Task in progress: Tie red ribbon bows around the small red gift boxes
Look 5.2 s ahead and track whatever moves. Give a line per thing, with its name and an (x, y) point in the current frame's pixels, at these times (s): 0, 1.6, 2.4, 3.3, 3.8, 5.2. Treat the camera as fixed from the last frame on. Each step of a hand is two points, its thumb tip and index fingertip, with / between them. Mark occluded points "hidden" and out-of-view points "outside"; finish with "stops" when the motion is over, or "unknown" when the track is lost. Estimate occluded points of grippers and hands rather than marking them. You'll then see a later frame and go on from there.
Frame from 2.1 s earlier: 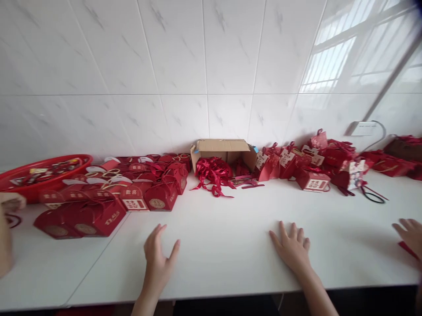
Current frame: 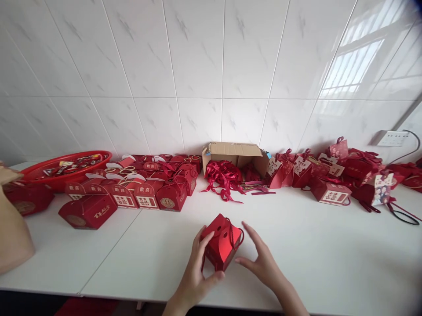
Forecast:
red gift box with cord handles: (222, 242) (217, 251) (217, 255) (222, 254) (221, 255) (224, 263)
red satin ribbon: hidden hidden (274, 237) (278, 241) (278, 245) (230, 258)
left hand: (221, 270)/(210, 232) (214, 266)/(206, 233) (206, 261)/(213, 247) (216, 243)/(225, 242) (218, 244)/(223, 243) (199, 243)/(194, 235)

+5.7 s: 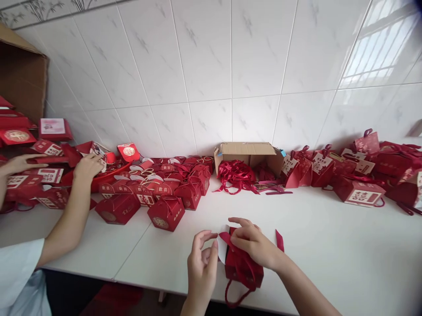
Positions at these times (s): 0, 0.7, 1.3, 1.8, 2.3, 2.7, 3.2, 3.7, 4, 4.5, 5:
red satin ribbon: (243, 250) (236, 252) (234, 240) (234, 240) (234, 238) (240, 239) (241, 238) (243, 239) (243, 242) stops
left hand: (216, 241)/(211, 234) (215, 235)/(216, 239) (173, 256)/(165, 257) (216, 252)/(219, 247) (202, 237)/(202, 242) (201, 236)/(201, 235) (193, 218)/(193, 216) (222, 198)/(223, 197) (226, 200)/(225, 205) (228, 192)/(226, 198) (226, 187)/(234, 192)
right hand: (233, 240)/(240, 255) (230, 241)/(235, 255) (294, 269)/(288, 274) (275, 258)/(272, 257) (283, 239)/(283, 239) (297, 240)/(296, 241) (302, 225)/(299, 222) (265, 198)/(261, 200) (264, 198)/(259, 200) (271, 189)/(266, 187) (270, 192)/(264, 190)

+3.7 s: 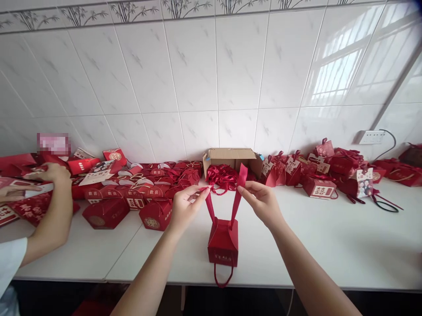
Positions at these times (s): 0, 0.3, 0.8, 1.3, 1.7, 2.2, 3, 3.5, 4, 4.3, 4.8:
red satin ribbon: (224, 220) (224, 222) (224, 222) (223, 222) (224, 190) (222, 193) (226, 230) (225, 231) (226, 232) (227, 232) (233, 223)
left hand: (209, 191)/(210, 191) (211, 191)/(211, 196) (212, 185)/(211, 191) (211, 181)/(217, 185) (228, 191)/(227, 194) (215, 184)/(221, 183) (181, 232)/(181, 229) (219, 230)/(213, 229) (218, 232)/(203, 235) (214, 229)/(204, 237) (234, 233)/(233, 221)
right hand: (239, 188)/(238, 191) (239, 189)/(237, 191) (243, 181)/(241, 181) (242, 183)/(239, 182) (228, 192)/(221, 193) (233, 194)/(220, 196) (280, 229)/(279, 225) (234, 225)/(240, 232) (238, 228)/(248, 237) (244, 229)/(252, 242) (242, 221)/(238, 224)

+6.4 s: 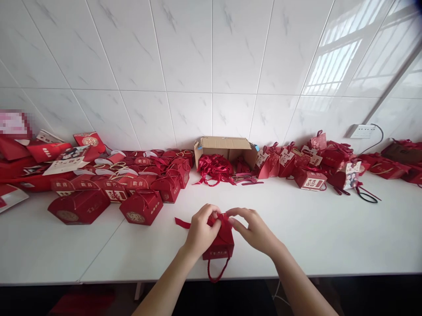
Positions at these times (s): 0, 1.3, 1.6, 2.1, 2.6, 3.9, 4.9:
red satin ribbon: (221, 219) (219, 224) (218, 226) (218, 222) (219, 220) (217, 222) (217, 239)
left hand: (215, 219)/(220, 218) (206, 222)/(205, 215) (207, 220)/(197, 230) (209, 220)/(212, 226) (216, 214)/(216, 214) (215, 219)/(209, 209) (214, 230)/(218, 232)
right hand: (231, 221)/(227, 220) (219, 222)/(216, 227) (221, 223)/(217, 232) (220, 225)/(218, 231) (220, 220)/(224, 236) (219, 220)/(218, 233) (227, 236)/(224, 224)

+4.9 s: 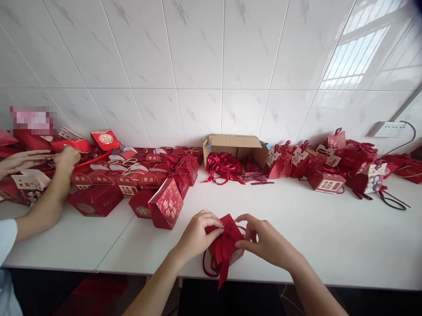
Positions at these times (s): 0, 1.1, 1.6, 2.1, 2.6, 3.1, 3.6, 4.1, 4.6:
red satin ribbon: (226, 237) (221, 235) (221, 238) (218, 239) (220, 236) (220, 231) (220, 233) (223, 234) (223, 235)
left hand: (222, 228)/(227, 230) (214, 229)/(215, 229) (220, 235)/(220, 235) (212, 222)/(214, 229) (216, 230)/(211, 230) (219, 228)/(212, 229) (223, 230)/(218, 227) (224, 228)/(218, 230) (226, 235)/(218, 230)
right hand: (236, 235)/(233, 223) (231, 234)/(217, 238) (230, 238)/(217, 246) (231, 237)/(217, 244) (235, 234)/(217, 243) (231, 224)/(225, 221) (229, 223)/(234, 228) (230, 221)/(233, 226) (234, 218)/(238, 223)

